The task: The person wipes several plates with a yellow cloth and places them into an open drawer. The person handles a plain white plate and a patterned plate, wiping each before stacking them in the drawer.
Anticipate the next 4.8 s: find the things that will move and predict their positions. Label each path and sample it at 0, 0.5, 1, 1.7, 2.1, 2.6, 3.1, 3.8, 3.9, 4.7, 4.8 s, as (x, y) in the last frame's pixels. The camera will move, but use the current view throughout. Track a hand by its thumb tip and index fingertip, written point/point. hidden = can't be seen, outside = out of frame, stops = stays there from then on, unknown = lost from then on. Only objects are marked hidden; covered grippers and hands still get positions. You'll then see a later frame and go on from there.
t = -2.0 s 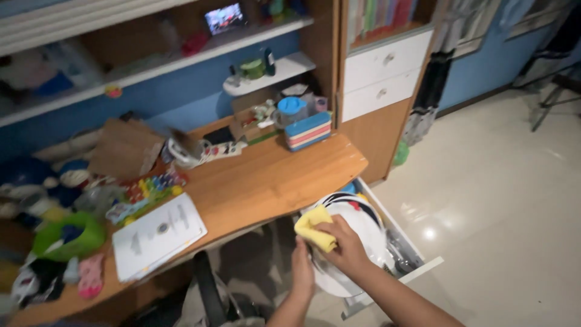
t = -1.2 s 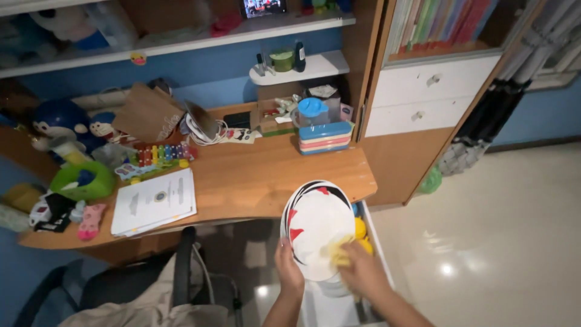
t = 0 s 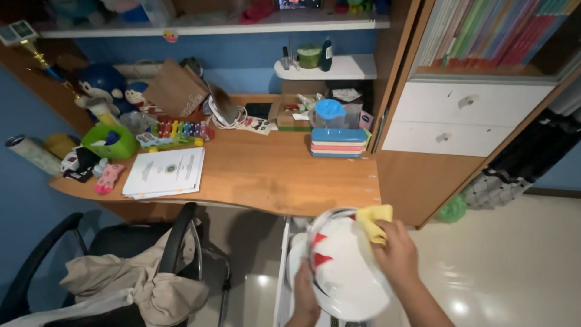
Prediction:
white plate with red and black pattern: (350, 265) (309, 239) (278, 260) (263, 247) (298, 270) (311, 261) (338, 275) (339, 289) (342, 287) (268, 254) (264, 252)
yellow cloth: (374, 223) (300, 281) (303, 221) (301, 253) (307, 243) (329, 269) (314, 291) (352, 234) (313, 255) (321, 243) (318, 230)
left hand: (303, 262)/(321, 256) (263, 245)/(284, 247) (232, 246)/(257, 249) (221, 235)/(243, 234) (258, 249)/(278, 252) (266, 255)/(288, 254) (288, 272)/(308, 272) (295, 281)/(313, 279) (282, 279)/(303, 275) (217, 245)/(238, 251) (213, 240)/(238, 247)
right hand: (375, 246)/(376, 226) (302, 290)/(301, 275) (298, 241)/(303, 223) (300, 270)/(307, 251) (298, 250)/(308, 240) (331, 284)/(335, 268) (322, 309)/(317, 293) (353, 252)/(355, 237) (318, 275)/(317, 262) (319, 259)/(322, 247) (312, 246)/(316, 235)

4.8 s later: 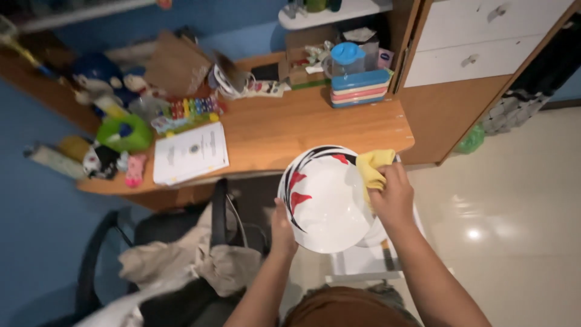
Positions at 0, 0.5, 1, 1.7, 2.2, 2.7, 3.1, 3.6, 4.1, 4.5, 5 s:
white plate with red and black pattern: (327, 199) (305, 193) (318, 194) (397, 207) (371, 206) (420, 229) (363, 209) (344, 209) (346, 216) (313, 197) (343, 212)
yellow cloth: (374, 170) (283, 217) (366, 204) (377, 226) (419, 211) (388, 185) (377, 248) (387, 178) (309, 200) (335, 237) (391, 170)
left hand: (275, 196)/(300, 198) (260, 196)/(277, 197) (275, 192)/(291, 188) (345, 215)/(365, 213) (327, 219)/(341, 209) (362, 225)/(381, 220) (315, 220)/(332, 212) (292, 211)/(312, 210) (290, 207)/(311, 203) (264, 197)/(286, 193) (292, 204)/(310, 210)
right hand: (369, 186)/(373, 174) (297, 232)/(287, 220) (364, 211)/(368, 203) (376, 233)/(381, 224) (418, 223)/(421, 218) (401, 202)/(394, 189) (397, 254)/(384, 243) (392, 192)/(394, 183) (312, 215)/(315, 209) (339, 247)/(339, 237) (389, 188)/(395, 174)

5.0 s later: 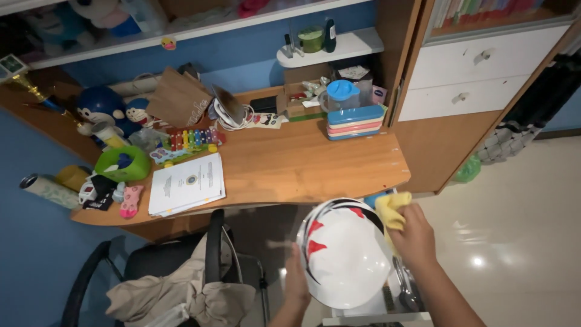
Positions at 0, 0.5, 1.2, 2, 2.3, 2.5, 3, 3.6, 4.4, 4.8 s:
white plate with red and black pattern: (345, 253) (368, 251) (384, 250) (366, 241) (351, 237) (349, 238) (354, 262) (332, 239) (385, 256) (374, 234)
yellow cloth: (391, 211) (338, 257) (422, 219) (380, 286) (398, 253) (395, 231) (366, 212) (355, 284) (363, 229) (397, 280)
left hand: (292, 245)/(311, 250) (313, 249)/(334, 244) (335, 258)/(353, 250) (319, 255)/(340, 250) (303, 248)/(319, 231) (299, 247)/(318, 236) (304, 248)/(323, 257) (279, 237)/(302, 239) (331, 244)/(351, 245) (325, 239)/(344, 235)
right hand: (391, 229)/(396, 216) (356, 277)/(349, 263) (427, 232)/(429, 224) (392, 296)/(391, 283) (398, 265)/(402, 255) (397, 239)/(401, 233) (364, 225)/(370, 213) (356, 297)/(356, 288) (365, 248)/(368, 237) (405, 291)/(401, 280)

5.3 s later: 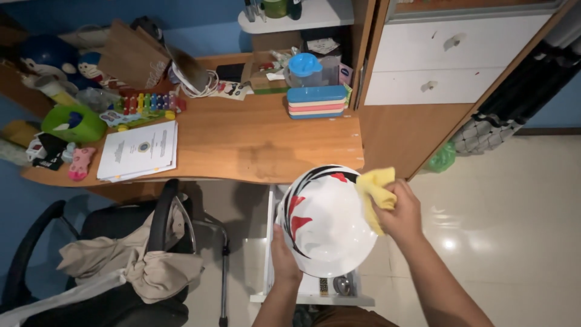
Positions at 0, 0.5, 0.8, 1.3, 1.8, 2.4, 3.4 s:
white plate with red and black pattern: (329, 221) (324, 216) (289, 212) (276, 230) (260, 223) (254, 220) (253, 276)
yellow cloth: (376, 193) (301, 238) (305, 263) (324, 201) (229, 253) (301, 207) (338, 161)
left hand: (276, 227)/(295, 216) (273, 226)/(297, 228) (236, 220)/(260, 213) (227, 224)/(248, 235) (205, 215)/(229, 219) (206, 210)/(227, 215) (225, 291)/(223, 279)
right hand: (374, 203)/(382, 198) (299, 245)/(311, 238) (304, 270)/(310, 261) (321, 212)/(328, 206) (232, 263)/(238, 255) (296, 218)/(305, 205) (350, 163)/(357, 150)

